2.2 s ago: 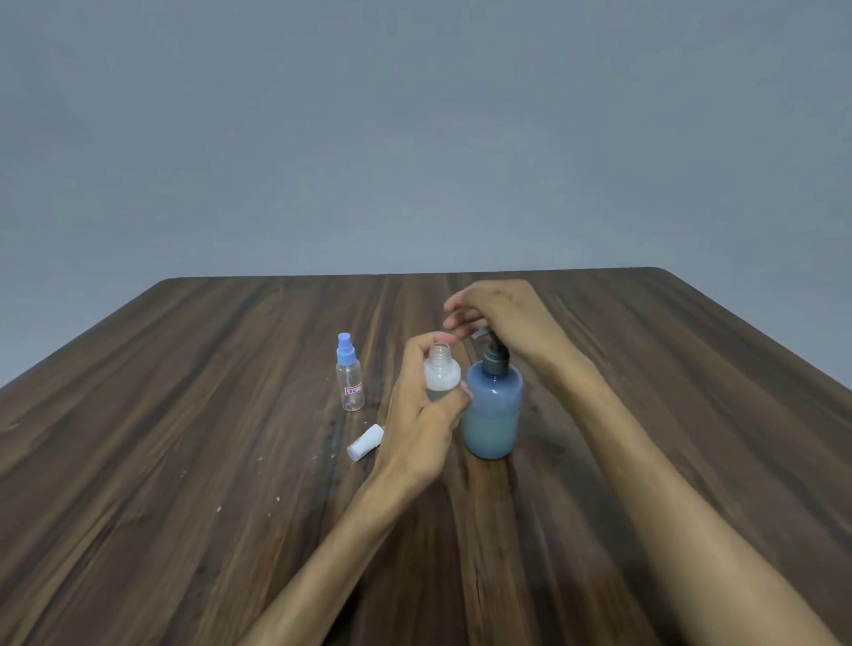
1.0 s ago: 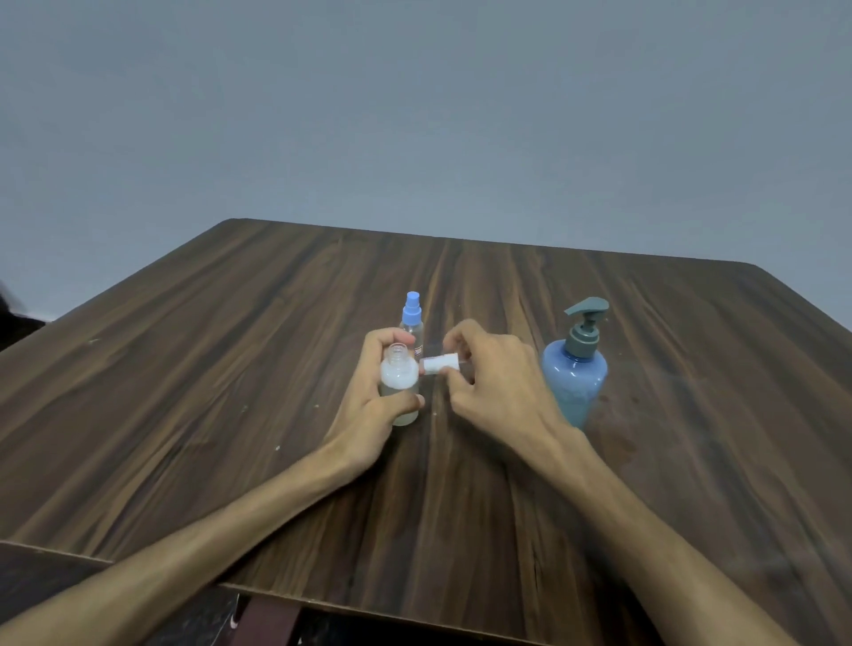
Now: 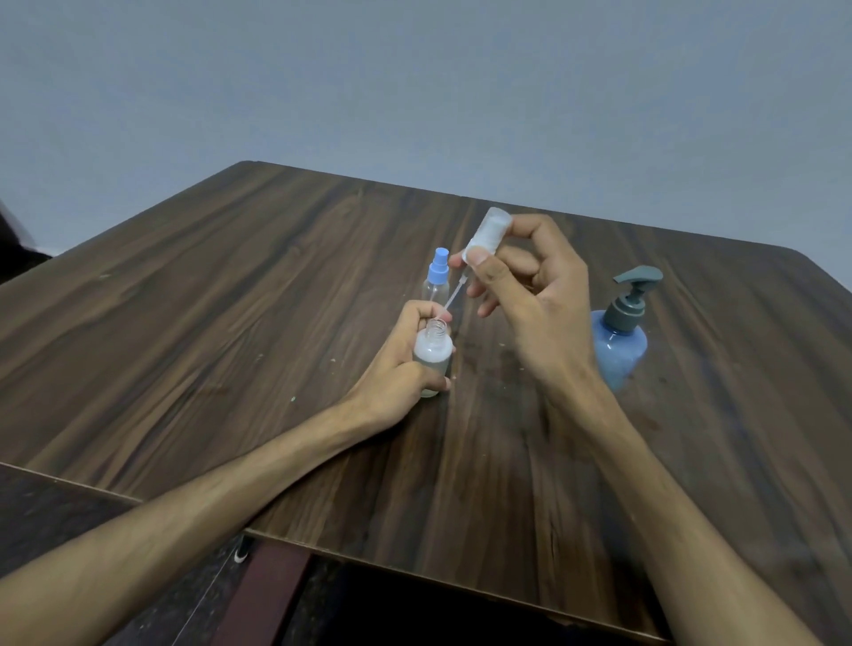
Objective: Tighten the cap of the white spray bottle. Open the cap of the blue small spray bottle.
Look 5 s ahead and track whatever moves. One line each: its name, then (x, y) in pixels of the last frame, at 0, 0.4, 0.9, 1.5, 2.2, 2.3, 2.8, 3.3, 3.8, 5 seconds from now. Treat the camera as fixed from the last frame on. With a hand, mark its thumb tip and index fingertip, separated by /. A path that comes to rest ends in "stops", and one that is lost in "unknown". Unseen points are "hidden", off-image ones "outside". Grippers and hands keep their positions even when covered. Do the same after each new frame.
white translucent spray bottle: (433, 356) (432, 356) (429, 358) (430, 356) (430, 355) (431, 357) (432, 355) (432, 357) (432, 358) (408, 328)
white spray cap with tube: (487, 236) (451, 275) (437, 311) (434, 310) (435, 312) (436, 312) (437, 310) (439, 311) (439, 314) (407, 292)
left hand: (443, 386)/(445, 329) (441, 387)/(446, 330) (437, 385)/(443, 332) (435, 386)/(441, 330) (435, 387)/(443, 326) (434, 387)/(441, 329) (435, 388)/(442, 335) (436, 387)/(442, 337) (436, 388)/(447, 337) (414, 350)/(407, 337)
right hand: (478, 251)/(486, 245) (444, 290)/(454, 281) (433, 327)/(438, 319) (425, 329)/(441, 322) (426, 331)/(445, 324) (418, 333)/(446, 315) (429, 331)/(434, 302) (424, 334)/(434, 308) (421, 335)/(446, 329) (424, 311)/(435, 283)

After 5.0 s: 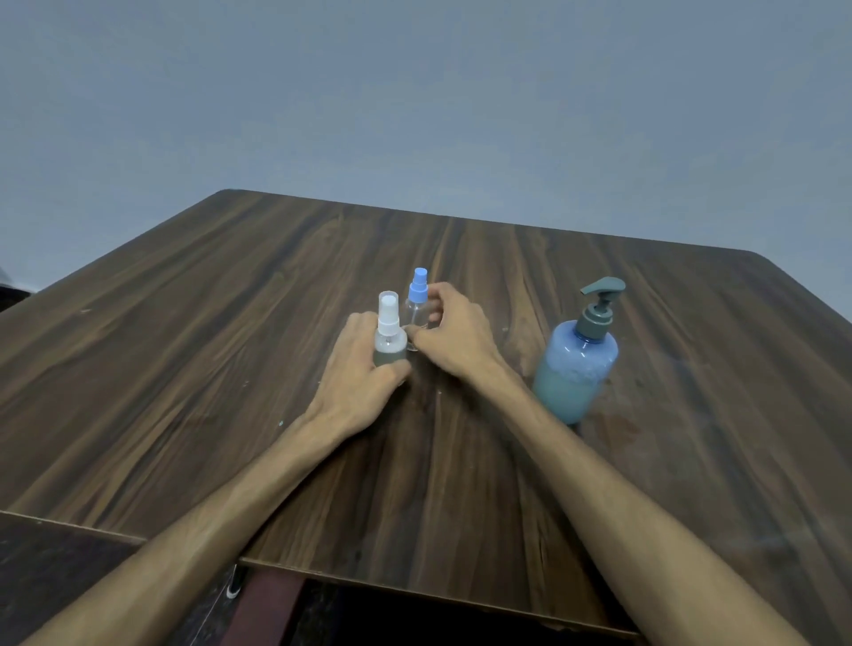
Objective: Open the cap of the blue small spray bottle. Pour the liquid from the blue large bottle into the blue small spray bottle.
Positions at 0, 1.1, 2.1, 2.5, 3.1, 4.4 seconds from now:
white translucent spray bottle: (390, 348) (409, 324) stops
white spray cap with tube: (389, 312) (392, 283) stops
small clear bottle with label: (415, 321) (455, 372) (454, 370) (458, 367) (458, 368) (486, 363)
blue spray cap with tube: (418, 285) (458, 324) (347, 239) (426, 358) (420, 364) (447, 345)
left hand: (398, 369)/(391, 356) (464, 344)/(468, 336) (348, 255)/(367, 255) (421, 366)/(408, 356) (385, 377)/(377, 381) (496, 373)/(495, 352)
right hand: (406, 330)/(416, 301) (441, 376)/(441, 362) (442, 382)/(462, 380) (447, 380)/(461, 376) (442, 381)/(458, 377) (477, 391)/(473, 372)

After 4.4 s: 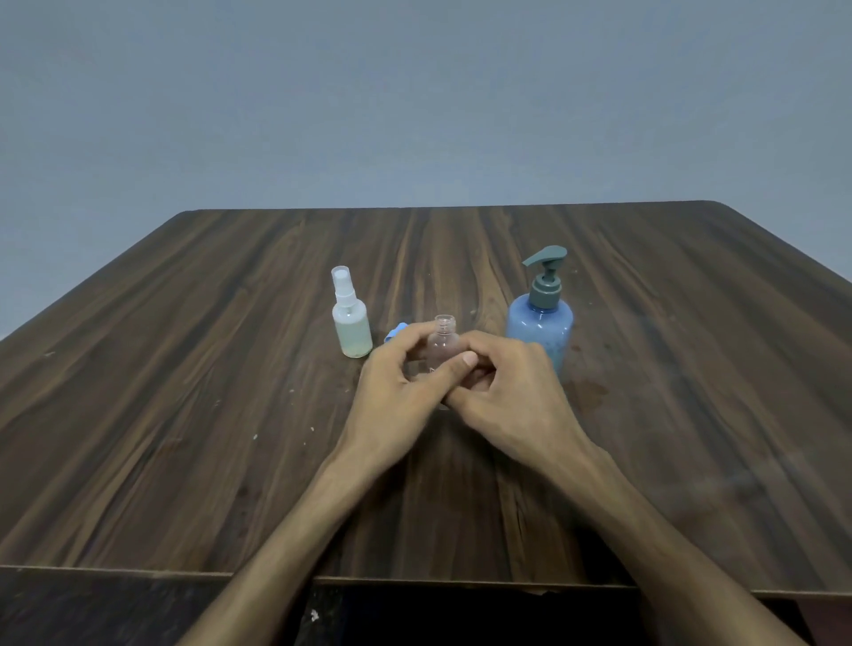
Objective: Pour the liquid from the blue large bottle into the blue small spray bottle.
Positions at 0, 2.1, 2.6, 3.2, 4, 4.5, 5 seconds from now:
small clear bottle with label: (445, 349) (471, 302) (476, 308) stops
large blue pump bottle: (539, 332) (524, 359) stops
left hand: (458, 357)/(455, 337) (500, 304)/(493, 286) (504, 309)/(497, 289) (529, 311)/(505, 299) (527, 314)/(510, 299) (524, 318)/(505, 301) (523, 319)/(502, 304)
right hand: (439, 378)/(434, 360) (511, 260)/(485, 269) (464, 229)/(466, 270) (476, 227)/(482, 257) (465, 202)/(481, 254) (461, 206)/(479, 255) (452, 211)/(479, 264)

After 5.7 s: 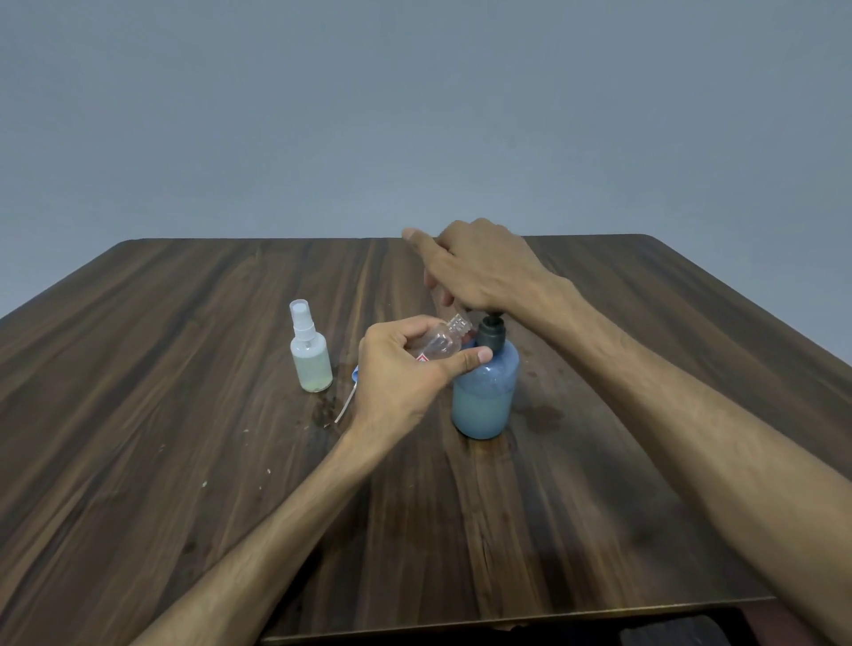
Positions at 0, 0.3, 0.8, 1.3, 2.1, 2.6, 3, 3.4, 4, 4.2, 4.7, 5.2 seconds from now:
right hand: (408, 227)/(438, 281) (409, 227)/(437, 288) (418, 239)/(443, 286) (427, 273)/(452, 295) (424, 261)/(454, 294) (428, 253)/(453, 286) (429, 255)/(450, 287) (430, 245)/(450, 280) (425, 253)/(443, 286) (429, 243)/(446, 278) (431, 244)/(447, 276) (428, 249)/(446, 286)

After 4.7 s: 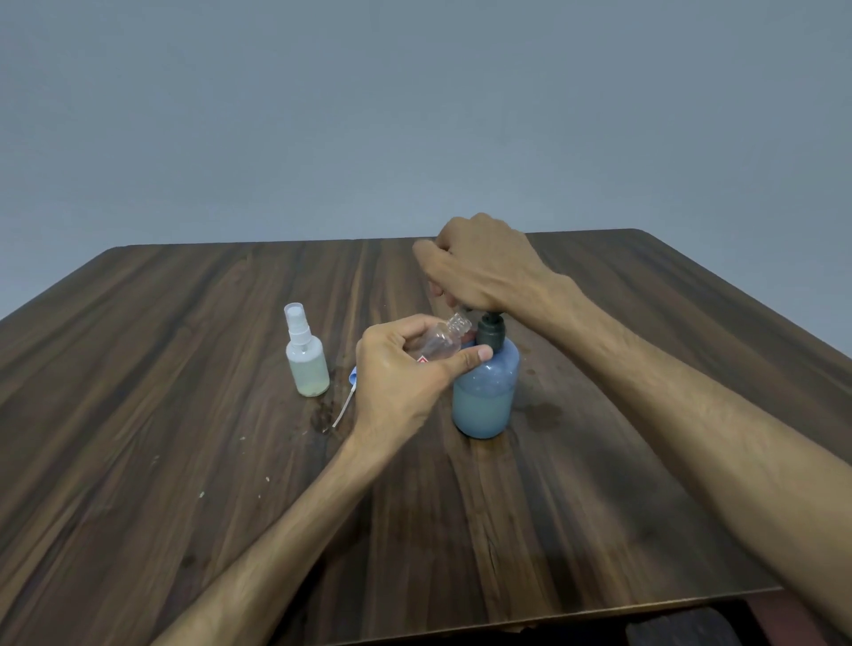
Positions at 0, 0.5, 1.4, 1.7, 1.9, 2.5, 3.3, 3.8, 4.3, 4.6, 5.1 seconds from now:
right hand: (427, 242)/(444, 275) (424, 248)/(443, 286) (429, 245)/(440, 277) (429, 249)/(442, 281) (430, 252)/(445, 281) (431, 258)/(443, 287) (430, 265)/(442, 293) (429, 261)/(440, 287) (429, 249)/(444, 278) (428, 255)/(443, 284) (433, 248)/(448, 274)

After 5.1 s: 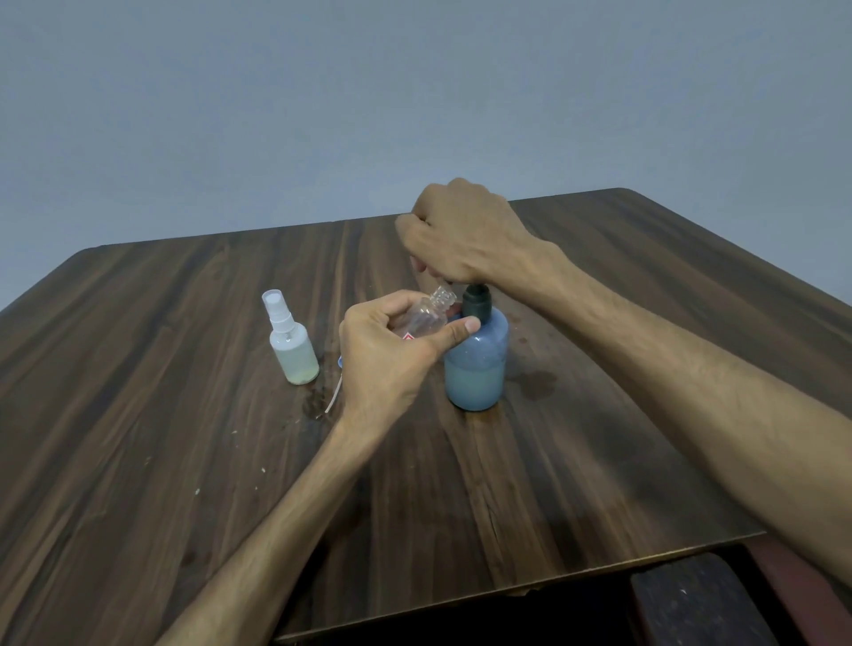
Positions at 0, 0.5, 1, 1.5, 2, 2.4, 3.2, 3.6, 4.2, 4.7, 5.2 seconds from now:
right hand: (411, 219)/(429, 246) (414, 216)/(432, 239) (412, 239)/(429, 259) (412, 248)/(424, 267) (415, 246)/(425, 265) (412, 240)/(425, 260) (414, 245)/(421, 258) (412, 227)/(416, 245) (411, 222)/(419, 242) (411, 234)/(420, 254) (408, 251)/(418, 271)

